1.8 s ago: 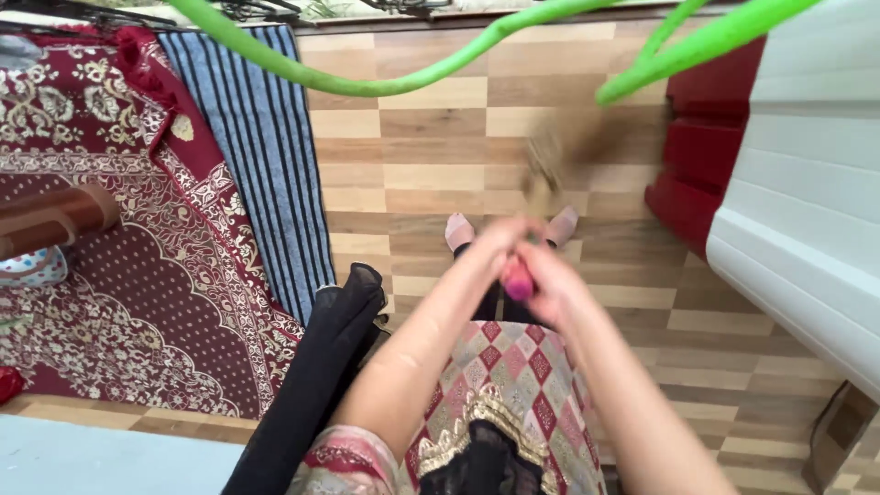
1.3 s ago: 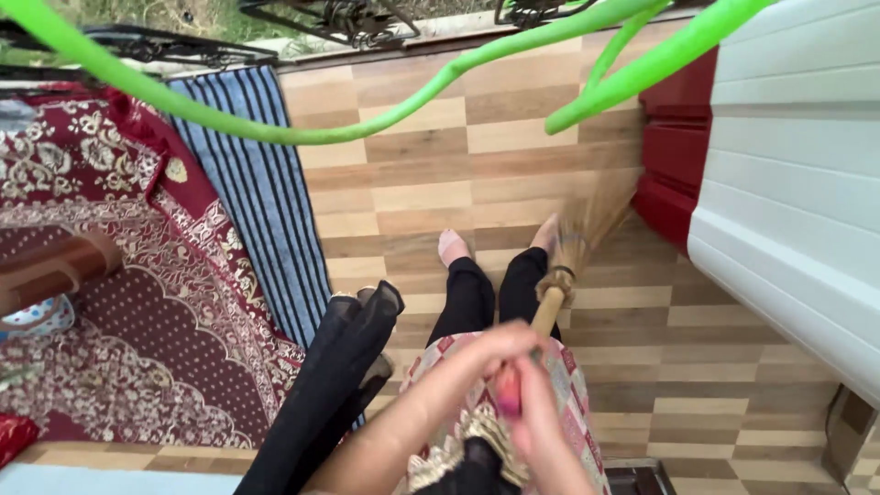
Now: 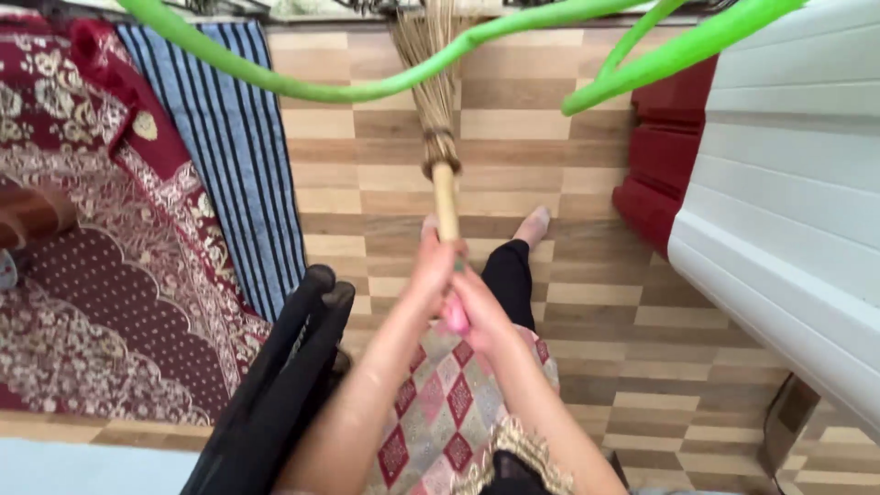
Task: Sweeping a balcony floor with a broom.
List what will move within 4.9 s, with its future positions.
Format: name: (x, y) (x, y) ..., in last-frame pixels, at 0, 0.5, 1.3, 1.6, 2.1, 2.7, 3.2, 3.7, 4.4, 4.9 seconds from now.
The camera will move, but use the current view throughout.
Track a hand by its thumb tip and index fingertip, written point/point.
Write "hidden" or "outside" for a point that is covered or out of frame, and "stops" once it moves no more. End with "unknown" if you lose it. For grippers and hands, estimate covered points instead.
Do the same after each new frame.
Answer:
straw broom with wooden handle: (440, 151) (436, 239) (443, 167) (412, 211) (389, 289) (328, 276) (384, 200) (440, 226) (473, 142) (448, 198)
left hand: (460, 248)/(453, 239) (505, 275)/(510, 284) (491, 228)/(500, 241) (438, 315)/(451, 315) (432, 324)/(427, 348) (380, 310)/(378, 330) (345, 266)/(366, 257) (384, 248)/(402, 246) (366, 244)/(382, 243) (361, 270)/(376, 272)
right hand: (443, 267)/(441, 260) (499, 308)/(499, 313) (471, 264)/(476, 265) (424, 353)/(436, 336) (427, 349)/(428, 358) (377, 333)/(381, 342) (423, 227)/(426, 233) (497, 275)/(498, 282) (497, 247)/(503, 253) (472, 265)/(486, 266)

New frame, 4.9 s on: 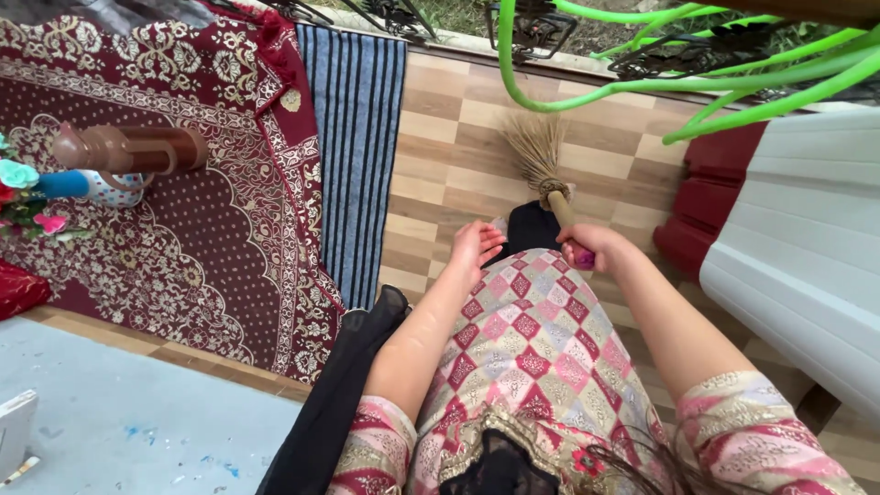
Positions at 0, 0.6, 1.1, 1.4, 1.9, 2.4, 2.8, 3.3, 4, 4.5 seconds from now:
straw broom with wooden handle: (551, 188) (523, 188) (525, 161) (517, 189) (523, 158) (510, 174) (496, 217) (511, 163) (504, 170) (499, 220)
left hand: (483, 223)/(491, 228) (482, 245)/(486, 247) (461, 254)/(465, 255) (465, 257)/(470, 258) (454, 260)/(458, 261) (465, 260)/(469, 261) (465, 255)/(469, 257) (457, 255)/(460, 255) (451, 266)/(453, 265) (461, 257)/(467, 257)
right hand: (557, 238)/(568, 239) (523, 246)/(532, 251) (516, 199)/(521, 203) (508, 252)/(514, 256) (516, 207)/(525, 209) (509, 224)/(510, 227) (483, 277)/(483, 282) (509, 207)/(515, 209) (500, 215)/(506, 217) (517, 287)/(521, 288)

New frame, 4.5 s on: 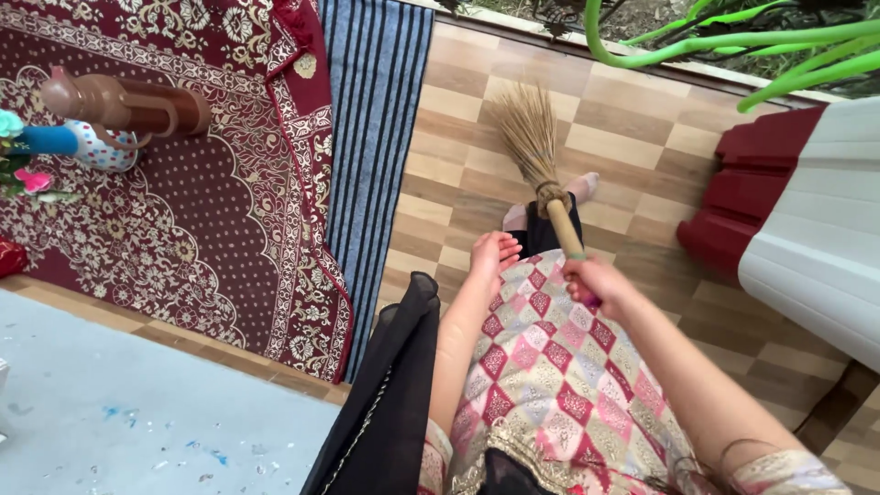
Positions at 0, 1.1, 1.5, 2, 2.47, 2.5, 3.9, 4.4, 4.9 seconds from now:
straw broom with wooden handle: (550, 194) (641, 133) (647, 82) (612, 114) (508, 136) (496, 137) (290, 266) (301, 31) (261, 159)
left hand: (500, 234)/(507, 235) (531, 201)/(539, 203) (534, 165)/(545, 170) (540, 149)/(552, 152) (501, 164)/(513, 171) (493, 167)/(506, 176) (348, 278)/(374, 274) (315, 226)/(330, 218) (315, 171)/(336, 169)
right hand: (566, 268)/(571, 268) (642, 214)/(642, 222) (645, 151)/(665, 139) (606, 151)/(615, 159) (516, 154)/(515, 164) (503, 158)/(498, 169) (334, 279)/(335, 281) (336, 35)/(338, 36) (295, 121)/(289, 117)

